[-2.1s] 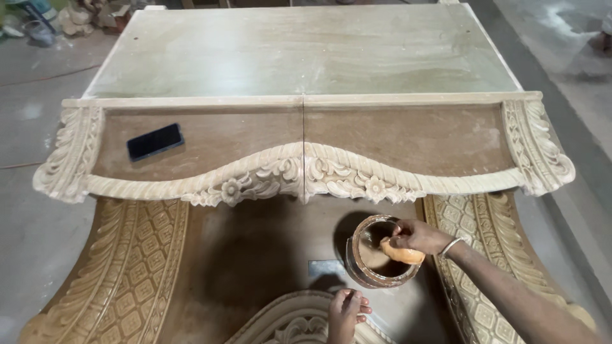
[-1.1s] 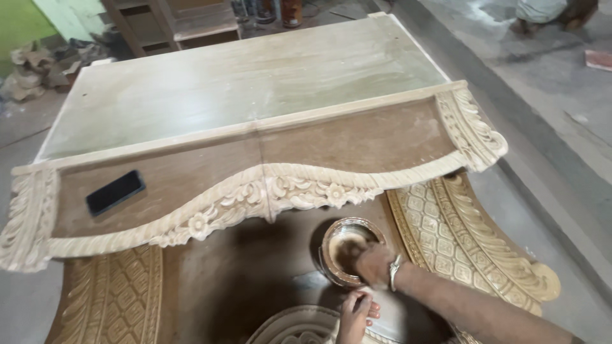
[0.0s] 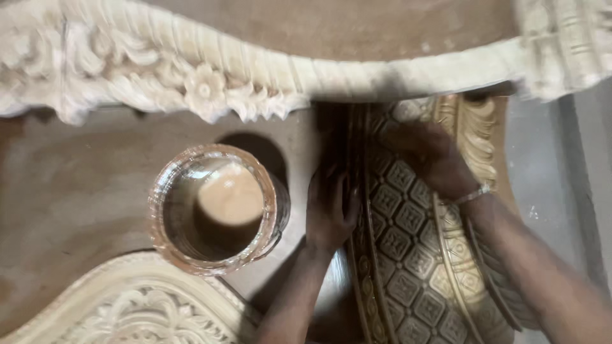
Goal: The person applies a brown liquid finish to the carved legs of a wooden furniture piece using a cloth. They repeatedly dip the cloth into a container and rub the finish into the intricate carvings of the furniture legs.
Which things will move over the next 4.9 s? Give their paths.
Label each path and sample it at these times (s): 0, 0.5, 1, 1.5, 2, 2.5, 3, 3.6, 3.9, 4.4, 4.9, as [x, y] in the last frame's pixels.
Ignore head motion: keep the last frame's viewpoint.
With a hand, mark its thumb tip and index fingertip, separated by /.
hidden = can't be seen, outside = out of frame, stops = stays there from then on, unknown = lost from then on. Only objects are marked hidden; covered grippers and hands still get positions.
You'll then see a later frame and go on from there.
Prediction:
orange finishing cloth: [402, 140] [396, 139] [391, 139] [404, 153] [389, 135] [386, 135] hidden hidden hidden hidden hidden
left hand: [356, 188]/[345, 162] [367, 182]/[355, 158] [378, 188]/[370, 151] [377, 194]/[369, 160] [373, 190]/[366, 156] stops
right hand: [390, 147]/[377, 137] [382, 126]/[372, 121] [385, 143]/[386, 131] [401, 152]/[403, 143] [397, 154]/[377, 138] [389, 142]/[370, 128] [396, 119]/[393, 119] [388, 109]/[390, 98] [394, 109]/[394, 116] [405, 114]/[405, 113] [407, 99]/[410, 93]

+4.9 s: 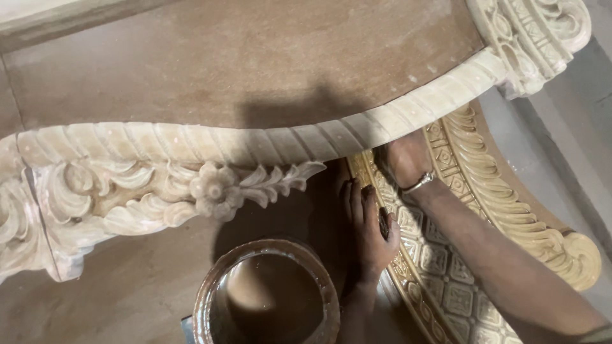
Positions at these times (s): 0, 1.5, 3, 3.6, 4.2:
right hand: [389, 120]/[389, 113] [395, 116]/[393, 105] [410, 120]/[411, 103] [421, 122]/[420, 108] [429, 131]/[422, 122]

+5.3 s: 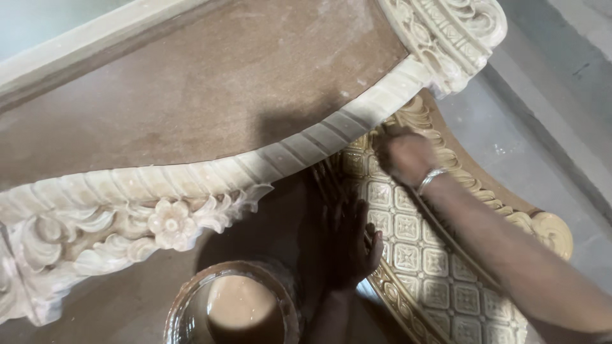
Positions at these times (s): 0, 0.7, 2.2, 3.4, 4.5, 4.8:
orange finishing cloth: [384, 143] [283, 296] [383, 230] [374, 220] [375, 186] [377, 199]
left hand: [378, 232]/[362, 201] [388, 244]/[356, 208] [404, 249]/[367, 246] [403, 258]/[372, 272] [403, 256]/[370, 270] [385, 249]/[354, 264]
right hand: [381, 157]/[374, 149] [304, 299]/[274, 271] [396, 219]/[370, 216] [375, 225]/[366, 233] [381, 191]/[374, 194] [373, 193]/[365, 201]

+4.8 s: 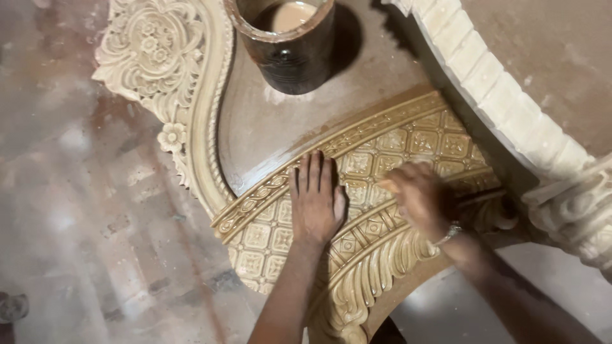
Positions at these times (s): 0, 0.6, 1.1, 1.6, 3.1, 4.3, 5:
orange finishing cloth: [390, 185] [399, 190] [429, 183] [408, 172] [426, 161] [446, 163] [445, 155]
right hand: [397, 181]/[388, 173] [408, 188]/[405, 179] [422, 180]/[418, 175] [413, 169]/[403, 164] [432, 168]/[423, 160] [444, 172]/[436, 167] [441, 146]/[438, 142]

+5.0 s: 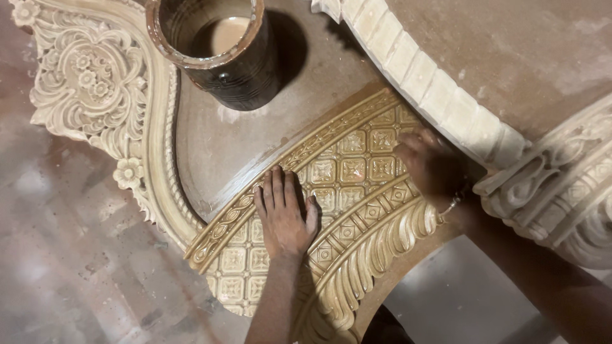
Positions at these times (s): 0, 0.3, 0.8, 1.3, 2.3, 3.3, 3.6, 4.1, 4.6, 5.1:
orange finishing cloth: [403, 149] [403, 152] [383, 141] [380, 135] [345, 145] [356, 138] [335, 164] [372, 127] [375, 128] [388, 108]
right hand: [398, 141]/[395, 137] [400, 145]/[395, 143] [384, 141]/[380, 134] [371, 137]/[370, 132] [352, 145]/[343, 139] [362, 138]/[352, 130] [351, 160]/[335, 156] [382, 131]/[368, 124] [382, 126]/[372, 118] [381, 122]/[381, 94]

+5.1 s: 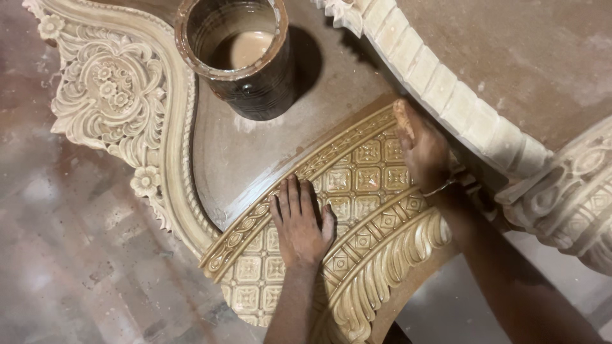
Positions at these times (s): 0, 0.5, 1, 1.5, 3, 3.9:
orange finishing cloth: [404, 120] [371, 169] [376, 198] [380, 160] [354, 211] [372, 189]
right hand: [397, 133]/[397, 107] [388, 168]/[376, 150] [378, 195]/[366, 182] [376, 170]/[364, 160] [347, 207]/[349, 201] [374, 200]/[370, 195]

